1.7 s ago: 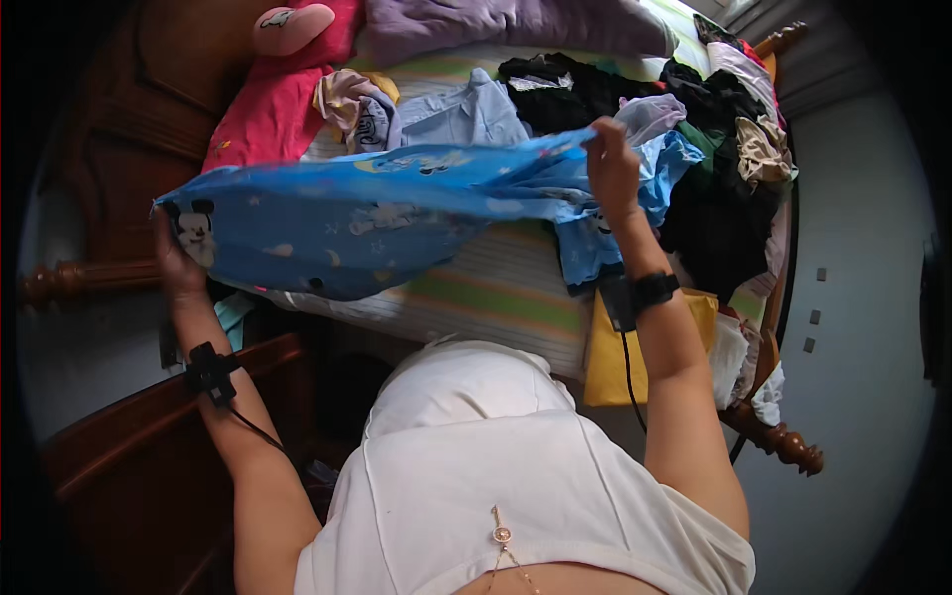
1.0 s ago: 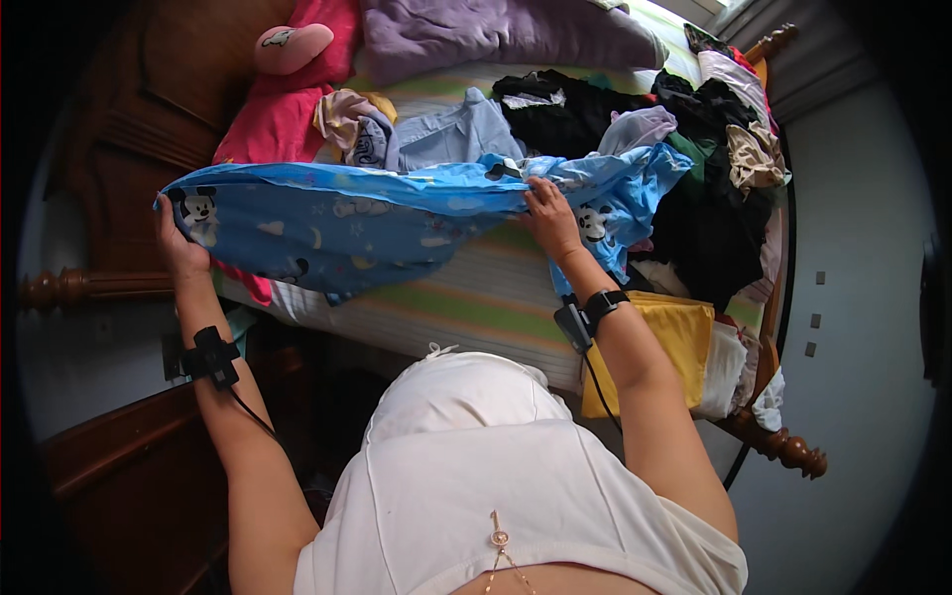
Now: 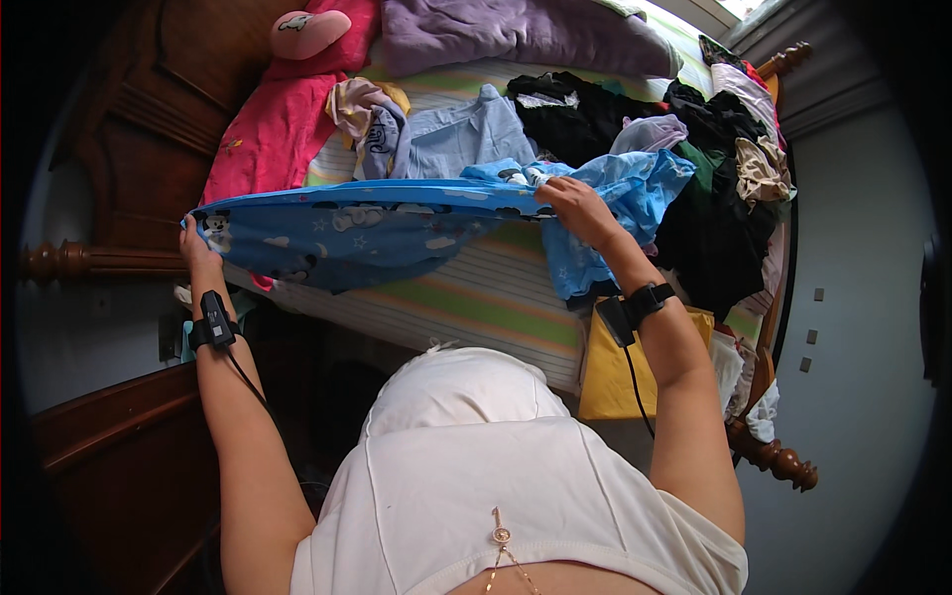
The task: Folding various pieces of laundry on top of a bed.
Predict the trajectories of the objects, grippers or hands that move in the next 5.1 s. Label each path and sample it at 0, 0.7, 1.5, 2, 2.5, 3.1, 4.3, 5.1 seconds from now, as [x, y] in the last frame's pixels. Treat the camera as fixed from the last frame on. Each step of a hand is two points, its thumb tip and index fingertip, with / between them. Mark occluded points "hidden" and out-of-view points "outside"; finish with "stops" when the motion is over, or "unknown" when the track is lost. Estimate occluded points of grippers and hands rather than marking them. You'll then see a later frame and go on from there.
blue Mickey Mouse print sheet: [431, 223] [433, 224] [434, 226] [431, 228] [424, 210] [410, 212] [457, 191] [458, 230]
right hand: [552, 201]/[542, 198] [550, 199]/[546, 189] [557, 208]/[563, 201] [557, 204]/[564, 197] [580, 157]/[571, 143] [494, 222]/[496, 221] [592, 174]/[586, 172] [555, 221]/[554, 215]

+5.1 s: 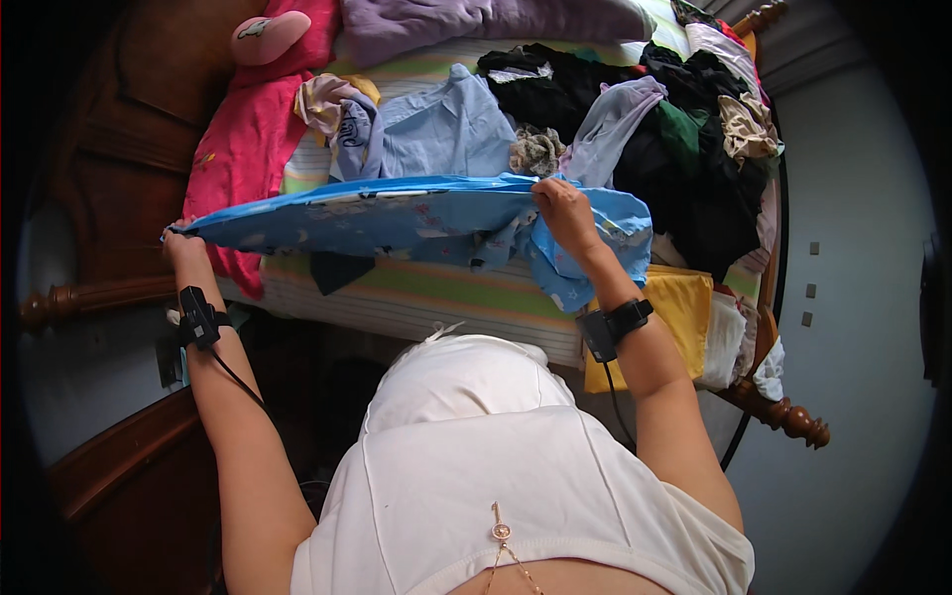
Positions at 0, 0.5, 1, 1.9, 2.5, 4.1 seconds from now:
blue Mickey Mouse print sheet: [439, 217] [457, 225] [477, 235] [436, 211] [438, 219] [410, 195]
left hand: [160, 222]/[173, 212] [430, 203]/[421, 163] [456, 220]/[458, 209] [357, 184]/[359, 168] [371, 200]/[376, 178] [309, 166]/[311, 157]
right hand: [539, 195]/[537, 190] [484, 209]/[474, 187] [480, 218]/[479, 191] [499, 218]/[499, 198] [502, 194]/[501, 183] [572, 150]/[572, 150]

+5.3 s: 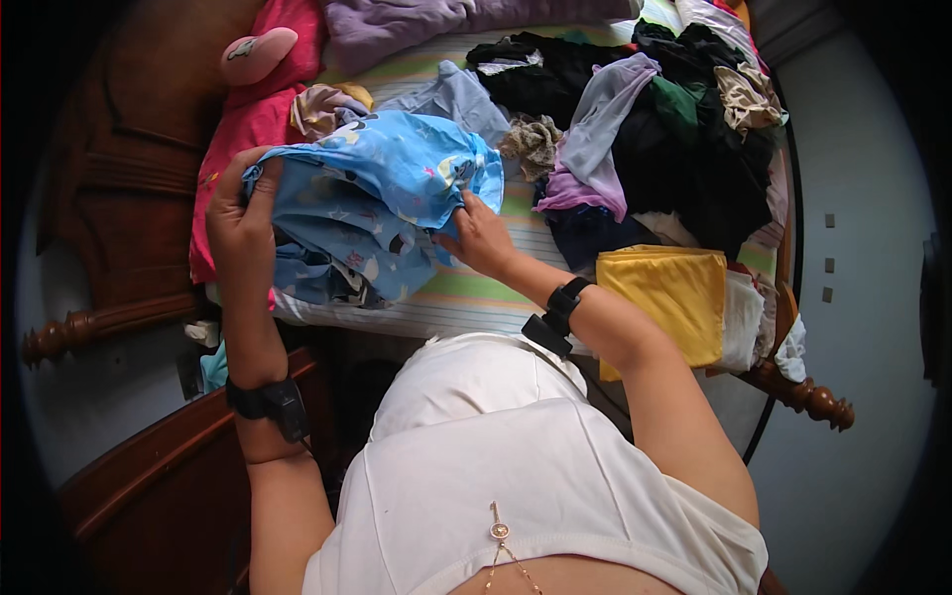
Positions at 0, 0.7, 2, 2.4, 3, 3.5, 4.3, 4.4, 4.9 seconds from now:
blue Mickey Mouse print sheet: [379, 201] [407, 167] [405, 187] [446, 239] [450, 261] [465, 261] [454, 267] [454, 267] [447, 273]
left hand: [276, 162]/[279, 153] [262, 186]/[260, 174] [143, 200]/[134, 187] [315, 160]/[319, 150] [499, 238]/[503, 224] [495, 234]/[501, 224] [481, 249]/[496, 242] [481, 252]/[495, 245] [483, 261]/[490, 247]
right hand: [448, 236]/[457, 222] [592, 75]/[598, 72] [658, 213]/[658, 215] [563, 198]/[558, 192] [521, 241]/[521, 240] [575, 237]/[573, 231] [547, 237]/[543, 205] [544, 240]/[537, 208] [544, 237]/[543, 229]

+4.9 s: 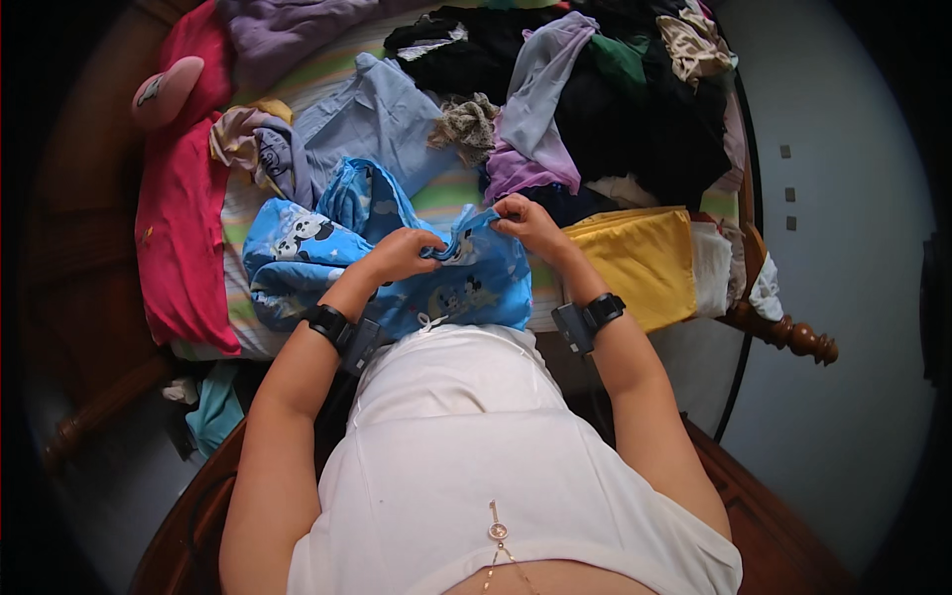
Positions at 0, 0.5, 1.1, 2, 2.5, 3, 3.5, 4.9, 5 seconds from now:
blue Mickey Mouse print sheet: [402, 286] [400, 287] [397, 289] [395, 293] [441, 220] [448, 242] [350, 82] [378, 147] [395, 158]
left hand: [436, 265]/[440, 248] [443, 254]/[447, 241] [428, 244]/[438, 231] [433, 257]/[448, 243] [289, 212]/[276, 202] [198, 287]/[198, 280] [63, 277]/[69, 258] [158, 305]/[153, 303] [173, 325]/[171, 327]
right hand: [495, 226]/[493, 218] [478, 230]/[472, 221] [478, 228]/[470, 217] [462, 246]/[453, 236] [659, 146]/[662, 141] [739, 169]/[745, 162] [829, 121]/[828, 129] [732, 174]/[732, 167] [679, 191]/[676, 183]

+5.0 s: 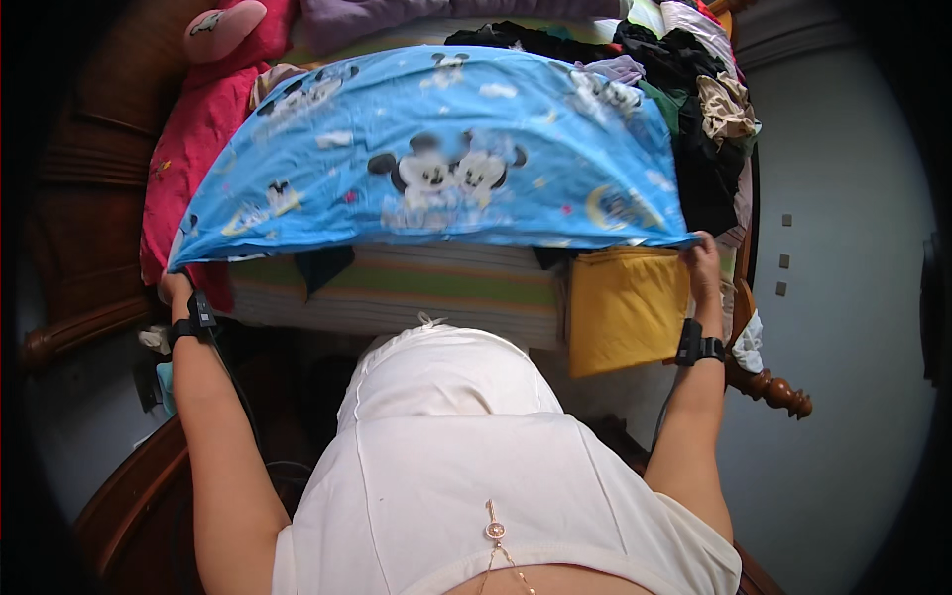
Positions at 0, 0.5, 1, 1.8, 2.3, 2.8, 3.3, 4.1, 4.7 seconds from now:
blue Mickey Mouse print sheet: [439, 146] [437, 180] [410, 148] [386, 223] [410, 226] [475, 215] [513, 237] [521, 234] [531, 236]
left hand: [159, 269]/[156, 271] [198, 154]/[211, 151] [133, 283]/[134, 280] [147, 266]/[140, 259] [310, 204]/[324, 181] [580, 213]/[595, 215] [530, 133]/[523, 134] [569, 151]/[572, 149] [587, 142]/[587, 141]
right hand: [689, 234]/[687, 227] [689, 205]/[683, 194] [748, 240]/[738, 238] [591, 310]/[587, 314] [578, 325]/[577, 327] [579, 339]/[581, 339] [579, 339]/[578, 340] [576, 335]/[577, 327] [575, 332]/[577, 321]

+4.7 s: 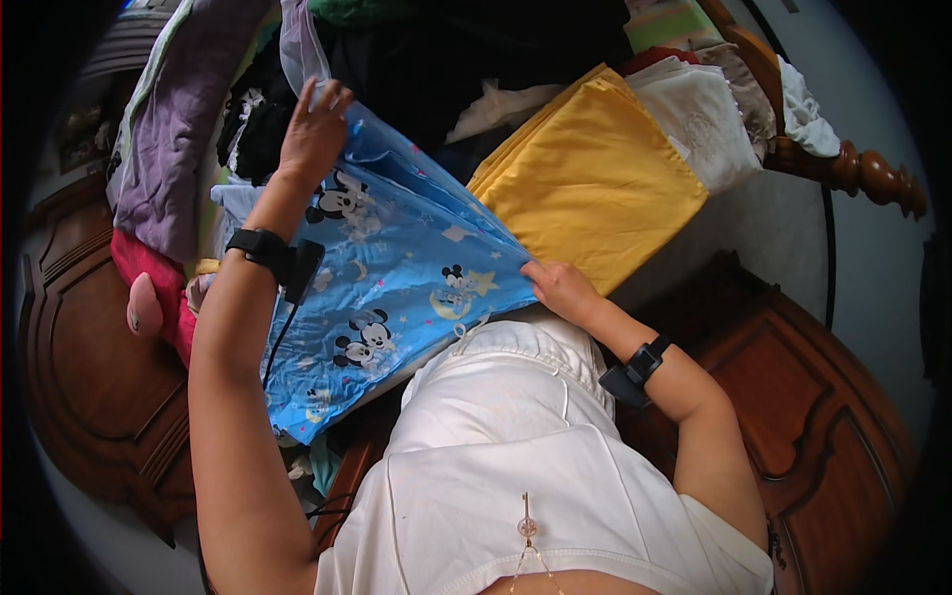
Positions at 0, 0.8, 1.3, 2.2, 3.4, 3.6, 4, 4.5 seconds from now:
blue Mickey Mouse print sheet: [372, 272] [373, 272] [375, 263] [343, 293] [333, 315] [329, 319] [325, 319] [291, 294]
left hand: [335, 124]/[340, 117] [347, 109]/[345, 105] [381, 80]/[358, 61] [379, 330]/[363, 308] [326, 399]/[336, 392] [312, 404]/[318, 396] [294, 436]/[296, 425] [279, 367]/[241, 358]
right hand: [534, 284]/[526, 272] [545, 298]/[539, 293] [553, 273]/[546, 268] [444, 231]/[407, 229] [436, 303]/[428, 289] [440, 309]/[429, 290] stops

